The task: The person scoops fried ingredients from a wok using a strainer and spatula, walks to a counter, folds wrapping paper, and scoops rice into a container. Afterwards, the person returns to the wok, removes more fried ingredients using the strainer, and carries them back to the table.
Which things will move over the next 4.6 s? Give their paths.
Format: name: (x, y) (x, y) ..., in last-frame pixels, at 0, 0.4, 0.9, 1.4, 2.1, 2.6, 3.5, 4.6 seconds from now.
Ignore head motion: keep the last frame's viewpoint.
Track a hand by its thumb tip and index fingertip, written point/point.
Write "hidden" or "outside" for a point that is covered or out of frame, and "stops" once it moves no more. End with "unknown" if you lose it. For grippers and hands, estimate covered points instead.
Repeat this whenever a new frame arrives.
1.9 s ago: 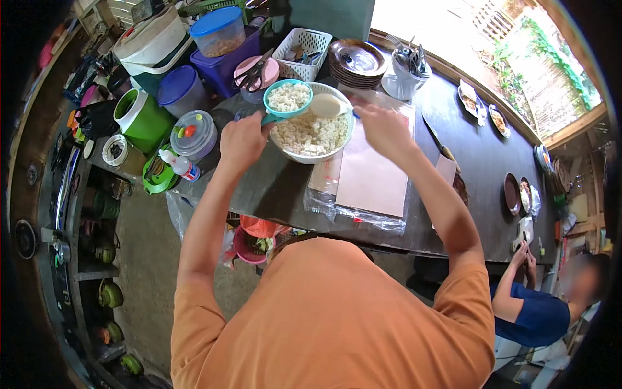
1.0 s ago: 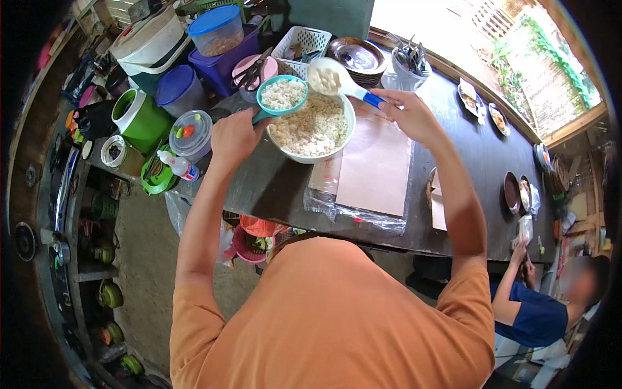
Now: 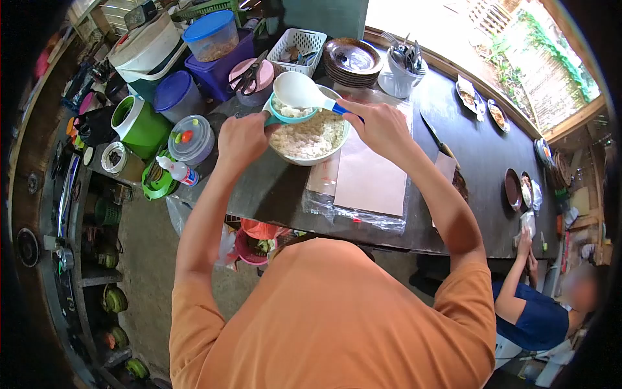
teal plastic measuring scoop: (290, 107) (286, 106) (280, 95) (281, 96) (290, 104) (292, 105) (284, 106) (295, 115)
white rice spoon with blue handle: (310, 95) (310, 98) (311, 110) (313, 134) (326, 78) (314, 90) (331, 85) (320, 76)
molded portion of white rice: (290, 107) (284, 106) (280, 92) (282, 93) (292, 101) (293, 104) (284, 104) (296, 113)
left hand: (276, 127)/(266, 119) (272, 125)/(262, 116) (267, 118)/(256, 112) (270, 121)/(259, 113) (276, 125)/(266, 116) (277, 123)/(267, 115) (266, 126)/(256, 122) (275, 132)/(262, 127)
right hand: (347, 117)/(343, 107) (346, 114)/(341, 105) (335, 123)/(330, 113) (342, 137)/(335, 131) (362, 101)/(359, 84) (351, 109)/(346, 96) (361, 107)/(359, 96) (354, 100)/(354, 86)

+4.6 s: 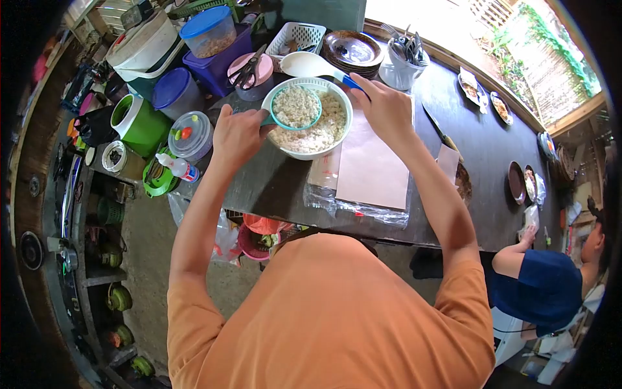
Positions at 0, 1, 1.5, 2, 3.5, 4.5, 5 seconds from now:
teal plastic measuring scoop: (294, 108) (276, 96) (272, 98) (291, 101) (286, 98) (292, 108) (278, 99)
white rice spoon with blue handle: (319, 68) (312, 126) (338, 85) (311, 86) (319, 75) (322, 91) (317, 119)
molded portion of white rice: (295, 106) (277, 93) (273, 95) (291, 101) (288, 96) (293, 106) (279, 97)
left hand: (274, 126)/(261, 121) (260, 118)/(251, 111) (255, 120)/(248, 114) (274, 118)/(268, 110) (268, 122)/(263, 112) (270, 125)/(262, 117) (262, 121)/(252, 117)
right hand: (354, 92)/(354, 77) (346, 126)/(338, 121) (374, 101)/(369, 94) (351, 107)/(346, 98) (364, 100)/(359, 83) (358, 105)/(355, 98) (351, 123)/(345, 118)

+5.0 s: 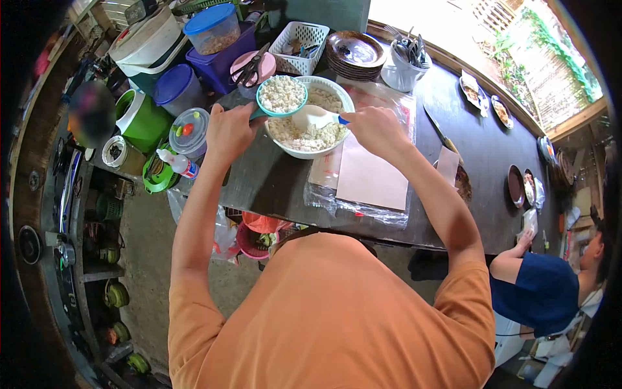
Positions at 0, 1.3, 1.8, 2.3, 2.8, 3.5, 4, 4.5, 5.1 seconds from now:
teal plastic measuring scoop: (281, 97) (293, 100) (294, 105) (291, 102) (286, 99) (295, 103) (282, 97) (292, 105) (282, 102)
white rice spoon with blue handle: (319, 118) (323, 78) (329, 73) (338, 74) (321, 94) (316, 87) (332, 81) (302, 103) (327, 87)
molded portion of white rice: (282, 95) (294, 98) (295, 103) (292, 99) (282, 97) (296, 103) (284, 95) (298, 102) (281, 100)
left hand: (264, 118)/(254, 114) (278, 120)/(270, 111) (273, 124)/(262, 118) (273, 121)/(265, 114) (272, 118)/(263, 112) (276, 118)/(267, 110) (265, 118)/(255, 114) (273, 123)/(262, 117) (266, 126)/(253, 123)
right hand: (353, 123)/(347, 117) (363, 96)/(358, 86) (365, 94)/(365, 85) (390, 104)/(380, 87) (369, 112)/(364, 101) (356, 102)/(352, 93) (364, 102)/(361, 92) (340, 115)/(334, 109) (358, 107)/(354, 102)

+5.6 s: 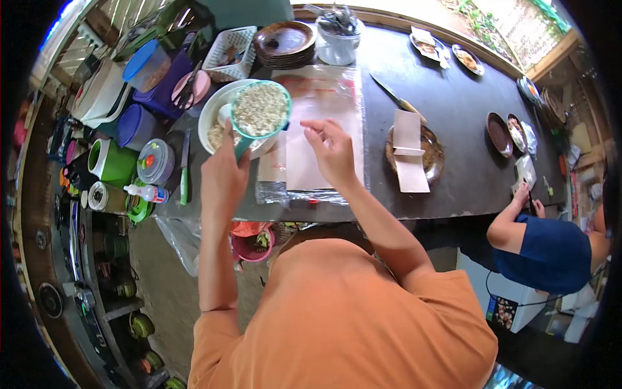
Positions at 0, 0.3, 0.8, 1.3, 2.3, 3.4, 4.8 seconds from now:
teal plastic measuring scoop: (259, 113) (384, 127) (453, 144) (445, 133) (432, 126) (233, 122) (237, 132)
molded portion of white rice: (260, 109) (390, 124) (458, 138) (442, 125) (408, 133) stops
left hand: (248, 153)/(233, 129) (367, 161)/(349, 115) (411, 162)/(406, 145) (401, 151)/(398, 149) (409, 145)/(400, 129) (231, 147)/(205, 131) (365, 199)/(363, 190)
right hand: (307, 133)/(303, 124) (377, 151)/(365, 143) (453, 163)/(445, 162) (454, 153)/(448, 143) (444, 153)/(433, 143) (260, 153)/(261, 141) (435, 190)/(441, 179)

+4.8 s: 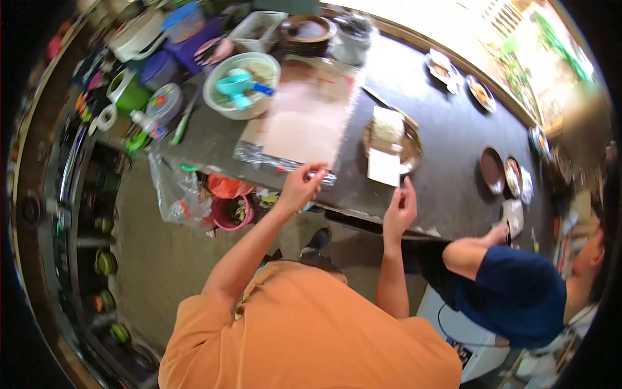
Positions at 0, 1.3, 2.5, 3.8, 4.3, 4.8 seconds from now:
wire mesh strainer: hidden (66, 125) (66, 125) (59, 125) (55, 132) (55, 132)
left hand: (323, 174)/(326, 167) (144, 302)/(147, 301) (66, 188)/(67, 189) (55, 141)/(55, 144) (51, 147)/(52, 147) (51, 146)/(52, 147)
right hand: (398, 189)/(407, 179) (159, 236)/(162, 236) (101, 154)/(103, 153) (68, 122)/(67, 121) (70, 118)/(69, 115) (65, 123)/(66, 120)

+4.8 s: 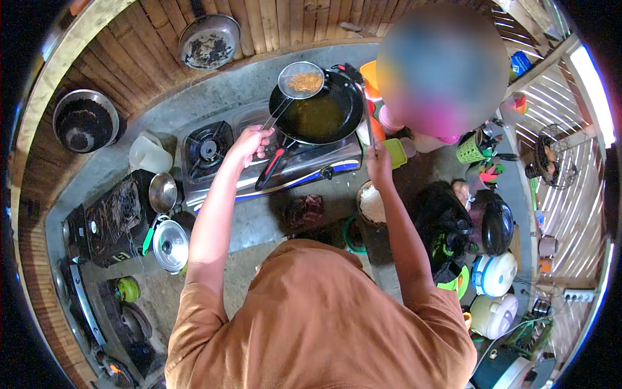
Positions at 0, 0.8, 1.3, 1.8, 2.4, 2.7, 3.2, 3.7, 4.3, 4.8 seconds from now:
wire mesh strainer: (300, 82) (302, 86) (305, 89) (319, 98) (316, 101) (316, 93) (310, 82) (307, 86) (307, 92) (317, 97)
long metal spatula: (366, 113) (357, 114) (366, 121) (344, 125) (350, 124) (363, 116) (365, 103) (364, 106) (365, 112) (341, 117)
left hand: (271, 131)/(271, 132) (277, 135)/(276, 135) (276, 137)/(276, 138) (288, 147)/(285, 149) (281, 152)/(282, 154) (281, 151)/(282, 152) (273, 137)/(272, 138) (273, 141)/(273, 143) (278, 148)/(277, 150) (289, 151)/(289, 153)
right hand: (367, 148)/(371, 135) (366, 149)/(370, 136) (376, 158)/(377, 146) (372, 157)/(369, 143) (386, 151)/(383, 141) (393, 139)/(388, 126) (386, 142)/(387, 128) (385, 149)/(387, 135) (383, 157)/(384, 143) (359, 150)/(358, 137)

